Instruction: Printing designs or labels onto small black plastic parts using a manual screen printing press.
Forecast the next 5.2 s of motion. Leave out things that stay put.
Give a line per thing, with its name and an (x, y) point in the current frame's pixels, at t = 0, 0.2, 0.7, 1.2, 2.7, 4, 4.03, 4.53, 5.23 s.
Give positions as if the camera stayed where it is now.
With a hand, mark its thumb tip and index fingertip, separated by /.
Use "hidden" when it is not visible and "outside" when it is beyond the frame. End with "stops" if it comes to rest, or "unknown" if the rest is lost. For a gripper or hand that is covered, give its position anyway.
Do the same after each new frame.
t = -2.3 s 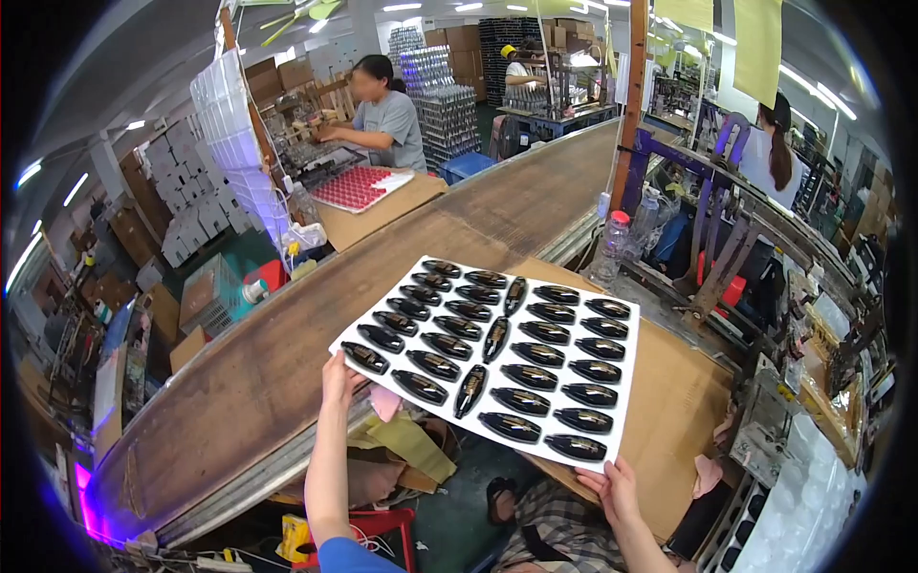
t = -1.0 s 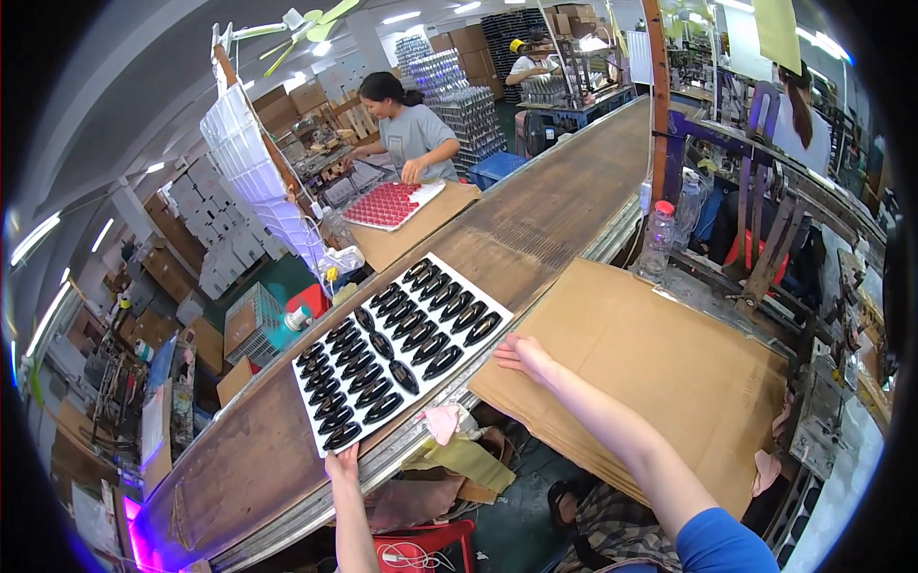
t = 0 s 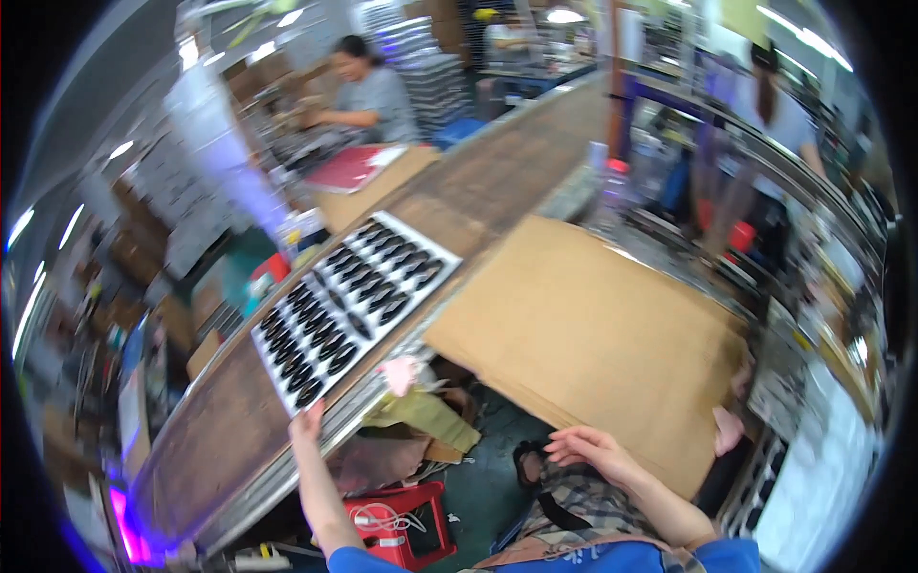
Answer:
white tray filled with printed black bottles: (349, 305) (344, 372) stops
white molded plastic tray: hidden (817, 486) (817, 486) (825, 496) (489, 386) (638, 352) (644, 353) (634, 362) (672, 357)
left hand: (299, 409)/(307, 401) (307, 394)/(318, 393) (715, 459)/(717, 460) (771, 505)/(773, 508) (376, 391)/(368, 378) (602, 402)/(595, 393) (619, 402)/(615, 390) (666, 427)/(669, 390) (775, 293)/(777, 288)
right hand: (572, 438)/(555, 437) (587, 469)/(569, 463) (722, 541)/(716, 531) unknown

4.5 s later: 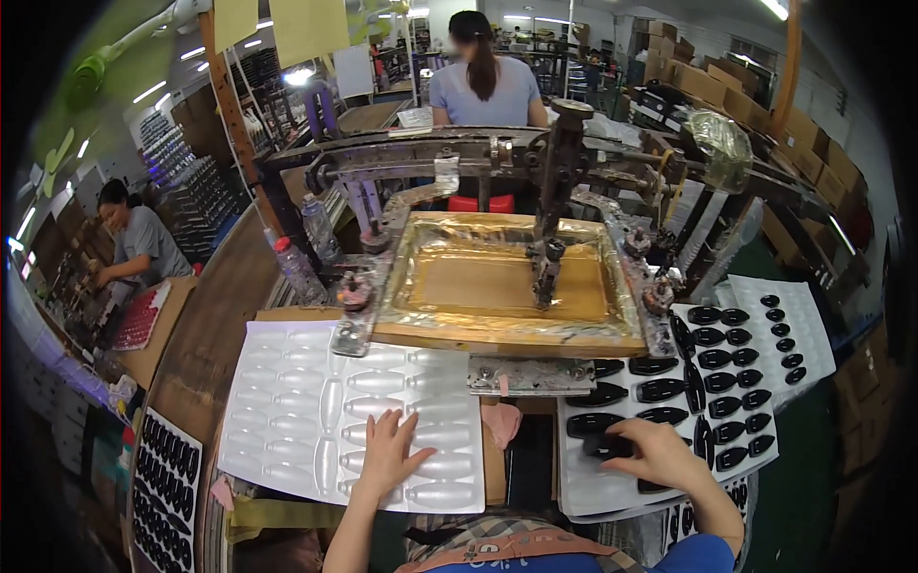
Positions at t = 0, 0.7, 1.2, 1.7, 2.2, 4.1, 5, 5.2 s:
black oval plastic bottle: hidden hidden (423, 316) (445, 331) hidden hidden hidden hidden
black oval plastic bottle: (608, 447) hidden hidden hidden hidden (434, 357) stops
black oval plastic bottle: (592, 425) (592, 425) (592, 425) (594, 424) (658, 372) hidden (431, 382) (431, 382)
black oval plastic bottle: (605, 368) (605, 368) (605, 368) (605, 368) (605, 368) hidden (639, 359) (626, 361)
left hand: (430, 451)/(414, 418) (465, 282)/(473, 273) (403, 298)/(406, 305) (419, 321)/(413, 329) (452, 295)/(451, 286) (438, 283)/(440, 278) (420, 328)/(413, 312) (475, 311)/(470, 288)
right hand: (611, 466)/(618, 433) (624, 374)/(636, 336) (532, 370)/(542, 337) (603, 436)/(613, 411) (649, 400)/(662, 351) (541, 364)/(558, 327) (631, 381)/(641, 340) (611, 378)/(622, 330)

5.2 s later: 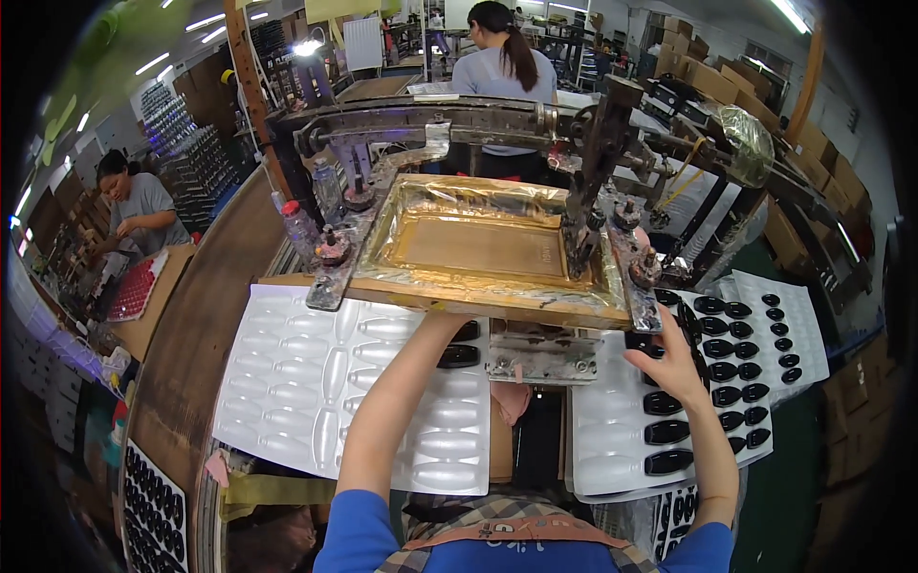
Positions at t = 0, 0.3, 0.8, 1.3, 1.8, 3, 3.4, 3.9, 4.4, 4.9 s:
black oval plastic bottle: (644, 342) hidden hidden hidden hidden (446, 414) stops
black oval plastic bottle: hidden hidden hidden (654, 326) hidden hidden (434, 308) (443, 441) stops
black oval plastic bottle: (668, 461) (668, 461) (668, 461) (668, 461) (668, 461) (668, 461) (668, 461) (668, 461) (691, 424) hidden
left hand: (494, 284)/(489, 261) (402, 253)/(421, 242) (415, 360)/(415, 366) (452, 311)/(437, 291) (442, 261)/(444, 253) (510, 290)/(509, 275) (395, 298)/(399, 295) (407, 437)/(409, 438) (419, 386)/(415, 377) (475, 252)/(478, 244)
right hand: (626, 359)/(638, 312) (551, 344)/(559, 303) (618, 334)/(618, 320) (633, 341)/(644, 304) (554, 341)/(566, 306) (623, 344)/(631, 300) (544, 344)/(553, 311) (646, 441)/(654, 428) (686, 446)/(700, 418) (574, 342)/(580, 305)

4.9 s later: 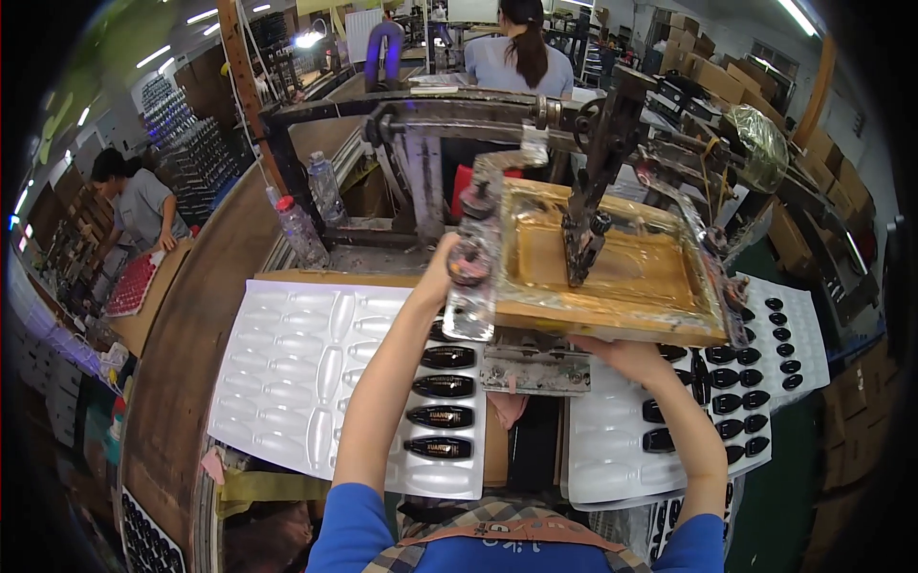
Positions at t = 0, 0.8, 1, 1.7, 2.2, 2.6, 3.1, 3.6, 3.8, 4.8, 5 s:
black oval plastic bottle: (658, 440) (662, 438) (682, 425) hidden hidden hidden hidden (373, 346) (380, 349) (367, 353) (367, 353)
black oval plastic bottle: (653, 411) (653, 411) (653, 411) (654, 410) (655, 410) (686, 397) hidden hidden hidden (387, 333) (374, 368)
black oval plastic bottle: (671, 351) (671, 351) (671, 351) (671, 351) (671, 351) (671, 351) (671, 351) (671, 351) (671, 351) (671, 351) (651, 348)
left hand: (474, 250)/(477, 242) (365, 295)/(361, 286) (368, 290)/(359, 278) (436, 254)/(441, 238) (355, 309)/(356, 309) (403, 301)/(397, 287) (445, 255)/(451, 246) (344, 336)/(347, 335) (351, 345)/(347, 340) (354, 316)/(356, 315) (345, 355)/(348, 358)
right hand: (575, 346)/(582, 307) (669, 455)/(677, 428) (681, 447)/(696, 419) (551, 347)/(561, 311) (650, 420)/(666, 384) (679, 421)/(693, 390) (561, 347)/(572, 305) (648, 375)/(658, 349) (670, 396)/(680, 363) (578, 349)/(587, 321) (647, 335)/(649, 327)

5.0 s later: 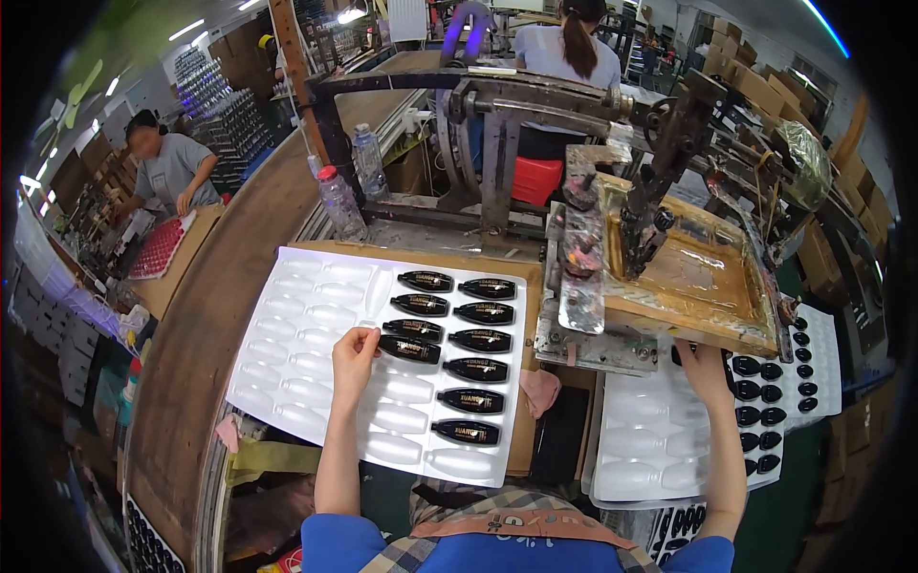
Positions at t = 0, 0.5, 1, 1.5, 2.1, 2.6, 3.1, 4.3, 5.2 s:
black oval plastic bottle: (684, 352) (703, 357) hidden hidden hidden (461, 320) (388, 419) hidden (391, 418)
black oval plastic bottle: hidden hidden hidden hidden (702, 332) hidden hidden hidden (456, 464)
left hand: (377, 331)/(379, 335) (425, 305)/(421, 296) (497, 238)/(504, 228) (369, 360)/(371, 367) (515, 301)/(507, 281) (431, 283)/(434, 279) (356, 400)/(359, 406) (486, 249)/(486, 229) (417, 467)/(416, 452)
right hand: (682, 339)/(684, 331) (696, 373)/(710, 347) (602, 340)/(613, 305) (686, 335)/(691, 324) (686, 355)/(704, 316) (592, 341)/(607, 323) (695, 320)/(699, 301) (600, 339)/(608, 307) (742, 320)/(753, 295)

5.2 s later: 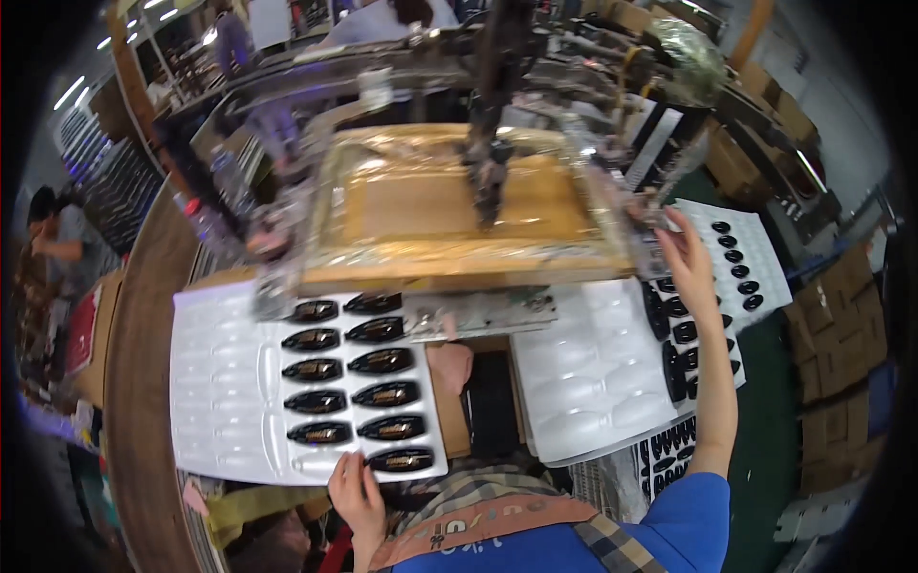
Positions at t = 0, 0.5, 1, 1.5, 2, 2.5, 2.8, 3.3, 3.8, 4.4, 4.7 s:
black oval plastic bottle: hidden hidden (352, 255) (329, 460) stops
black oval plastic bottle: hidden (645, 249) hidden hidden hidden hidden (304, 255) (257, 294) (252, 300) (243, 312) (243, 312)
black oval plastic bottle: (673, 371) (673, 371) (673, 371) (672, 336) (670, 302) hidden hidden hidden hidden hidden (272, 316)
black oval plastic bottle: (687, 425) (687, 425) (687, 425) (687, 425) (687, 425) (683, 406) (681, 394) (676, 374) (695, 353) hidden hidden
left hand: (364, 472)/(357, 458) (411, 274)/(414, 261) (335, 252)/(339, 239) (294, 467)/(291, 460) (285, 424)/(280, 411) (386, 216)/(399, 209) (290, 233)/(295, 229) (252, 305)/(253, 315) (279, 306)/(273, 309) (379, 215)/(385, 201) (240, 316)/(241, 305)
right hand: (663, 241)/(670, 213) (652, 254)/(646, 237) (498, 303)/(504, 269) (621, 281)/(630, 255) (669, 312)/(678, 284) (557, 293)/(557, 249) (501, 301)/(508, 261) (669, 358)/(684, 331) (689, 364)/(703, 331) (514, 296)/(524, 241) (498, 313)/(506, 258)

